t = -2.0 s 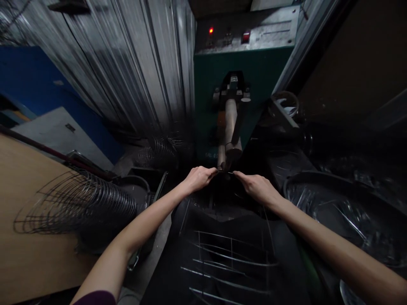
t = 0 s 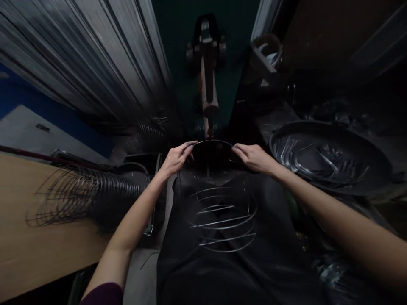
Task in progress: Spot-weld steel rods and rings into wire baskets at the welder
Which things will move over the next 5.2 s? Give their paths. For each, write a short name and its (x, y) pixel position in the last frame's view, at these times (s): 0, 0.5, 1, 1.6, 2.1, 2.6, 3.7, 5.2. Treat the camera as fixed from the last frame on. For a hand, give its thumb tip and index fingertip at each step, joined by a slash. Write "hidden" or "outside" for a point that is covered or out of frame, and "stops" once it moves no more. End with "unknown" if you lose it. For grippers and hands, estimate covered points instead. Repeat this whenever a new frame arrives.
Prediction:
round wire basket: (218, 203) (208, 178) (219, 156) (206, 154) (199, 153) (196, 154) (196, 155) (194, 159)
small steel wire piece: hidden hidden hidden (284, 177) (221, 141) (213, 140) (213, 140) hidden
left hand: (187, 149)/(191, 147) (183, 181)/(189, 182) (189, 156)/(195, 160) (186, 154)/(191, 155) (178, 153)/(183, 156) (176, 153)/(183, 155) (173, 148)/(180, 151) (176, 158)/(181, 160)
right hand: (234, 149)/(234, 156) (269, 154)/(258, 152) (331, 215)/(332, 214) (285, 177)/(285, 177) (220, 140)/(222, 143) (214, 142)/(218, 145) (215, 142)/(220, 145) (205, 164)/(205, 164)

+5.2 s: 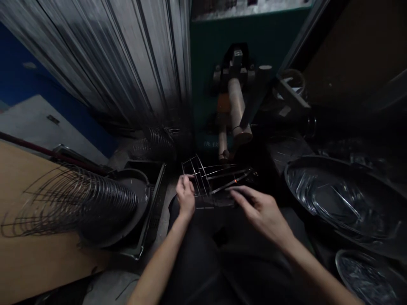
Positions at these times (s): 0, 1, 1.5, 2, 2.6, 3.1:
round wire basket: (209, 180) (226, 192) (221, 183) (211, 179) (206, 175) (205, 175)
small steel wire piece: hidden hidden hidden (247, 172) (232, 163) (230, 162)
left hand: (188, 176)/(193, 178) (203, 182)/(206, 188) (198, 176)/(201, 181) (187, 174)/(192, 178) (180, 168)/(186, 172) (181, 164)/(186, 170)
right hand: (227, 192)/(226, 191) (355, 264)/(361, 274) (366, 260)/(362, 258) (249, 175)/(247, 176) (234, 168)/(237, 168) (231, 163)/(235, 163)

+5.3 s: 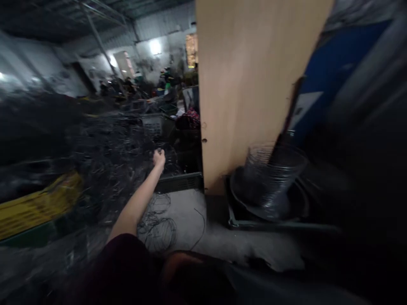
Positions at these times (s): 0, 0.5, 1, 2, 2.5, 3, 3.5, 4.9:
round wire basket: hidden (282, 157) outside outside outside outside outside hidden

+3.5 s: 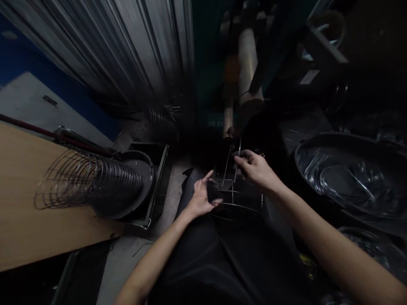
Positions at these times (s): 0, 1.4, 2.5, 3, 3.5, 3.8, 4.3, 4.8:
round wire basket: (235, 197) (232, 152) (236, 156) (236, 156) (236, 156) (236, 156) (236, 156) (227, 156)
curved steel rod: (238, 157) (236, 131) (246, 132) (246, 132) (246, 132) (246, 132) (246, 132) hidden
curved steel rod: hidden hidden hidden (336, 189) outside outside (284, 128) (247, 132)
left hand: (221, 201)/(209, 171) (222, 153)/(213, 126) (195, 167)/(178, 145) (240, 205)/(243, 196) (315, 200)/(329, 186) (379, 224)/(381, 229) (229, 172)/(228, 155) (212, 151)/(203, 129)
right hand: (232, 156)/(234, 157) (234, 119)/(239, 122) (337, 187)/(346, 185) (334, 194)/(343, 192) outside outside (280, 124)/(271, 132) (241, 113)/(242, 117)

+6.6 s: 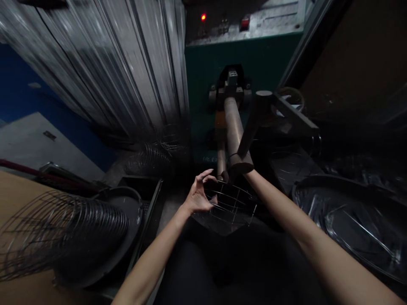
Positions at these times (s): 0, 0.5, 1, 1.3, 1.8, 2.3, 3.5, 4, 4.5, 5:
round wire basket: (230, 203) (234, 206) (231, 204) (226, 206) (223, 204) (223, 204) outside (242, 294) (244, 295) (242, 250)
curved steel rod: hidden hidden (253, 172) hidden hidden hidden (257, 235) (251, 224) (263, 232) (255, 203)
left hand: (215, 197)/(210, 171) (217, 196)/(210, 170) (216, 196)/(207, 169) (209, 197)/(198, 171) (206, 195)/(195, 171) (206, 192)/(194, 168) (293, 272)/(294, 262) (265, 235)/(265, 238) outside/(238, 293) (224, 255)/(218, 235)

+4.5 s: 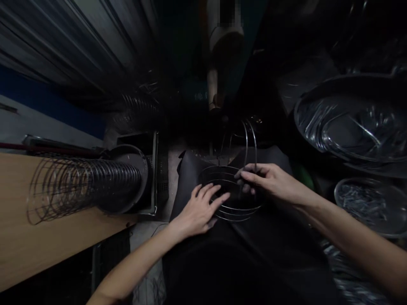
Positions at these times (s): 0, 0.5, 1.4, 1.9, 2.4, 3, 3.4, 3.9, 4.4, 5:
round wire basket: (234, 191) (232, 162) (219, 120) (225, 124) (215, 125) (213, 122) (217, 123) (248, 140) (252, 203) (237, 213)
curved steel rod: (253, 140) (248, 112) (244, 97) (242, 90) hidden hidden hidden hidden hidden hidden
left hand: (220, 211)/(229, 191) (217, 170)/(209, 154) (211, 126)/(194, 98) (209, 124)/(195, 99) (201, 126)/(192, 110) (197, 123)/(189, 108) (200, 126)/(188, 98) (232, 130)/(240, 135) (226, 135)/(226, 150) (211, 152)/(217, 144)
right hand: (240, 174)/(238, 178) (230, 131)/(232, 127) (215, 83)/(223, 82) (231, 69)/(238, 75) (217, 76)/(228, 81) (213, 78)/(221, 80) unknown

